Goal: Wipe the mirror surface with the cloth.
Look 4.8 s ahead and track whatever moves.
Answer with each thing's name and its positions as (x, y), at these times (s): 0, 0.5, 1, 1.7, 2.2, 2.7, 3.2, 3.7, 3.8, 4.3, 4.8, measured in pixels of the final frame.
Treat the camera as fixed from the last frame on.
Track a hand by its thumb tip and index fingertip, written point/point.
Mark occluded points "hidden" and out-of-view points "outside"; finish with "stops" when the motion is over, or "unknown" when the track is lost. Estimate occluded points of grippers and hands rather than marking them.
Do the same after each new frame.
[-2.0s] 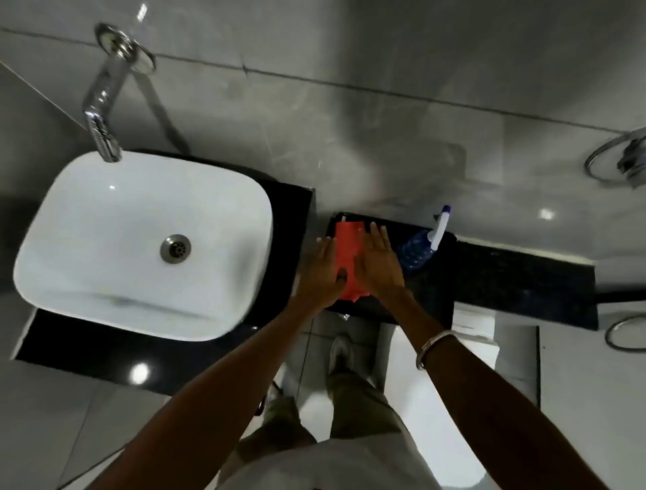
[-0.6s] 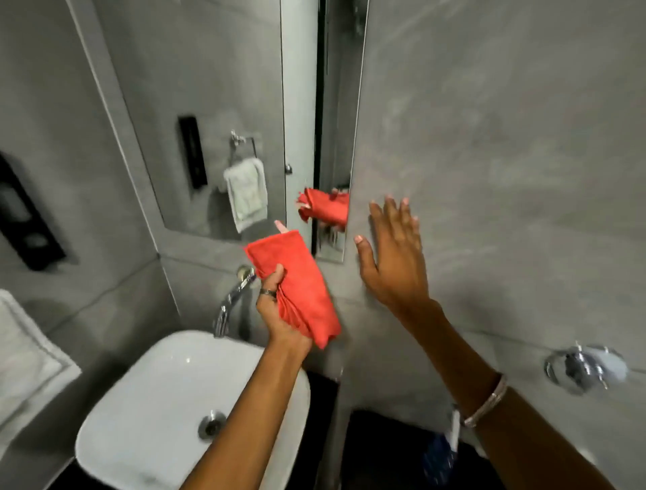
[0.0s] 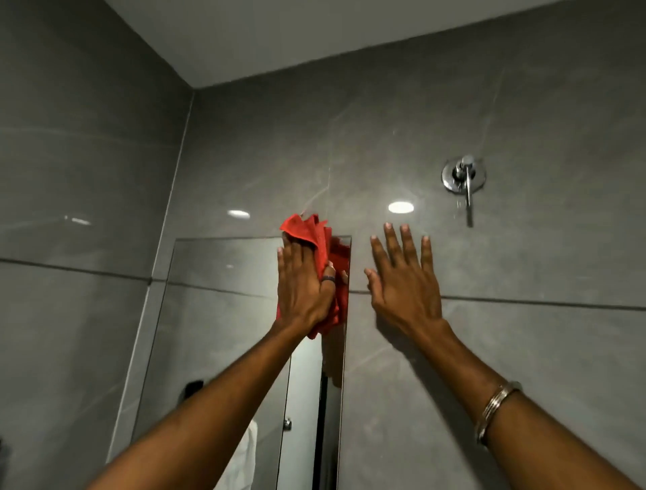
red cloth: (314, 271) (324, 284) (323, 321) (316, 354) outside outside (318, 306) (305, 271) (300, 270) (265, 269) (209, 271)
left hand: (329, 265)/(303, 231) (343, 275)/(329, 246) (347, 311)/(328, 278) (341, 351)/(320, 319) outside outside/(319, 481) (346, 301)/(328, 267) (330, 262)/(317, 229) (326, 260)/(312, 228) (287, 257)/(273, 227) (229, 256)/(214, 230)
right hand: (369, 270)/(380, 234) (369, 276)/(382, 241) (373, 324)/(382, 286) (366, 357)/(382, 322) (356, 466)/(364, 426) (358, 467)/(367, 422) (358, 309)/(360, 274) (349, 250)/(343, 222) (350, 249)/(343, 222) (304, 225)/(296, 207) (246, 224)/(239, 207)

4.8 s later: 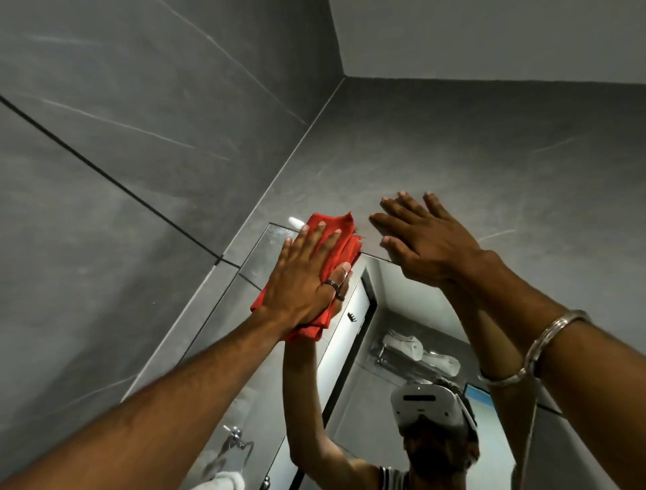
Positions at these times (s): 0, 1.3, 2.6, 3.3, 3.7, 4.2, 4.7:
red cloth: (311, 275) (254, 278) outside outside (496, 463) (474, 338) (320, 292)
left hand: (343, 265)/(333, 225) (283, 278)/(278, 239) outside outside (551, 469)/(513, 391) (518, 334)/(513, 280) (342, 273)/(338, 237)
right hand: (384, 233)/(373, 209) (310, 236)/(314, 211) outside outside (585, 460)/(588, 384) (533, 275)/(500, 245) (397, 246)/(385, 220)

